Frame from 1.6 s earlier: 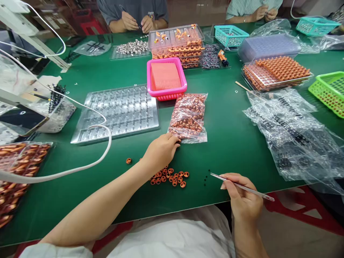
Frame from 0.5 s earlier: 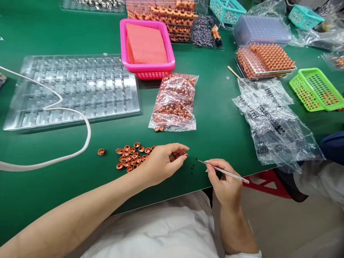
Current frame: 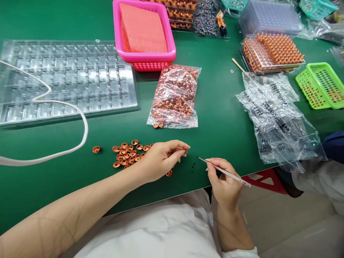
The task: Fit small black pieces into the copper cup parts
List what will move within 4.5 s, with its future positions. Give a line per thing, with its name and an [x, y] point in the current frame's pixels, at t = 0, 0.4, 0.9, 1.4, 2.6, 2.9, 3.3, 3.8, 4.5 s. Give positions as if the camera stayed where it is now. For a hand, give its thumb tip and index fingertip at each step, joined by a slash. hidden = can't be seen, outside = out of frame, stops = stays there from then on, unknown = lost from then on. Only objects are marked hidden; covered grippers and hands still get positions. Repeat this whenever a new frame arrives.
metal tweezers: [225, 172] [224, 171] [224, 172] [222, 174] [221, 186] [220, 188] [215, 192] [215, 192] [226, 190]
copper cup part: [185, 153] [184, 152] [184, 152] [184, 153] [188, 164] [188, 165] [187, 164] [187, 164] [190, 166]
tiny black piece: [198, 158] [197, 157] [197, 157] [197, 157] [189, 165] [189, 166] hidden hidden hidden
left hand: [186, 150]/[190, 150] [187, 152]/[189, 151] [186, 156]/[188, 153] [187, 156]/[187, 153] [186, 167]/[194, 164] [186, 168]/[193, 165] [184, 166]/[191, 164] [184, 164]/[190, 166] [190, 168]/[194, 168]
right hand: [210, 165]/[210, 163] [210, 165]/[209, 163] [209, 165]/[209, 163] [207, 166]/[208, 164] [202, 177]/[202, 176] [201, 177]/[201, 176] [198, 178]/[197, 178] [199, 178]/[196, 178] [206, 179]/[207, 177]

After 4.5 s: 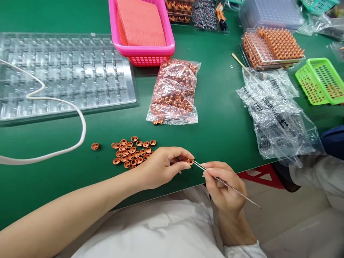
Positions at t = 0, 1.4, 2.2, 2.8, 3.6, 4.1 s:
metal tweezers: [226, 184] [227, 188] [232, 177] [228, 169] stops
copper cup part: [160, 121] [160, 121] [160, 121] hidden hidden [182, 155]
left hand: [190, 163]/[194, 163] [190, 167]/[196, 167] [186, 161]/[191, 159] [157, 129]/[159, 124] [162, 127]/[162, 128] [187, 158]/[187, 158]
right hand: [206, 174]/[207, 172] [206, 178]/[206, 179] [215, 170]/[218, 170] [210, 163]/[212, 162] stops

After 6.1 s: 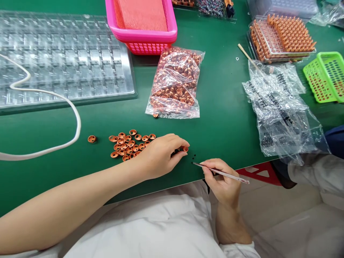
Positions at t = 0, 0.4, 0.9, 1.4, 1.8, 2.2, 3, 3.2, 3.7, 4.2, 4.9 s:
metal tweezers: [221, 173] [225, 174] [222, 175] [219, 176] [214, 184] [213, 186] [219, 184] [219, 185] [219, 184] [217, 192] [235, 174]
copper cup part: [185, 149] [186, 151] [187, 156] [186, 156] [186, 156] [186, 157] [188, 157] [188, 157] [188, 157] [187, 158] [193, 161]
tiny black piece: [192, 163] [195, 161] [189, 157] hidden hidden hidden hidden hidden hidden hidden hidden
left hand: [184, 151]/[188, 149] [185, 153]/[189, 152] [187, 158]/[192, 157] [188, 158]/[192, 158] [187, 157]/[191, 158] [187, 156]/[190, 159] [188, 158]/[192, 160] [188, 158]/[191, 159] [188, 159]/[191, 159] [187, 157]/[191, 160] [192, 165]/[195, 162]
right hand: [205, 168]/[204, 167] [208, 168]/[209, 167] [203, 167]/[204, 166] [200, 167]/[200, 166] [197, 169]/[195, 170] [197, 170]/[194, 170] [200, 170]/[200, 171] [200, 171]/[200, 171] [199, 170]/[200, 170] [199, 174]/[195, 172] [216, 166]/[220, 167]

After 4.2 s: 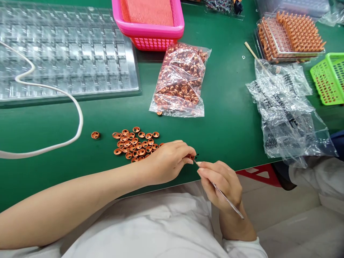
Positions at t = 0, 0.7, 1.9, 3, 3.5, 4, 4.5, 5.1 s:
metal tweezers: [221, 192] [240, 175] [234, 168] [233, 169] [232, 168] [228, 167] [225, 167] [222, 166]
left hand: [191, 156]/[194, 159] [196, 164]/[199, 162] [160, 121]/[158, 122] [162, 114]/[162, 111] [160, 111]/[161, 111] [158, 116]/[158, 117] [187, 152]/[189, 153] [187, 164]/[189, 164]
right hand: [203, 174]/[199, 172] [220, 166]/[225, 167] [217, 162]/[219, 161] [216, 163]/[217, 163] [216, 162]/[217, 162] [212, 163]/[213, 161] [209, 162]/[208, 161] [207, 161]/[206, 161]

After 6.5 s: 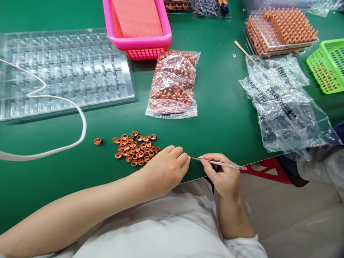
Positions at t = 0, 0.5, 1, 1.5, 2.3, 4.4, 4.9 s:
metal tweezers: [219, 163] [219, 162] [218, 163] [216, 169] [233, 162] [214, 122] [214, 122]
left hand: [181, 166]/[183, 165] [181, 167]/[184, 165] [182, 167]/[184, 165] [179, 159]/[182, 159] [180, 145]/[181, 144] unknown
right hand: [204, 160]/[203, 159] [205, 159]/[203, 159] [204, 159]/[202, 159] [200, 165]/[199, 164] [222, 158]/[220, 154] [325, 137]/[323, 136] [282, 111]/[287, 108]

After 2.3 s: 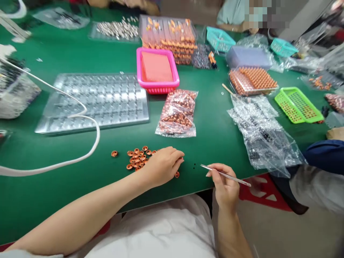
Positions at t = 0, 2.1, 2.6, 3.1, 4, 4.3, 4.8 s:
metal tweezers: [226, 176] [209, 142] stops
black plastic strip of small pieces: hidden hidden [262, 137] [263, 135] [204, 165] [192, 167] [196, 168]
right hand: [216, 172]/[214, 169] [297, 157]/[297, 157] [263, 136]/[267, 133] [267, 137]/[270, 135] [210, 175]/[212, 169] [207, 173]/[208, 169] [208, 169]/[208, 163]

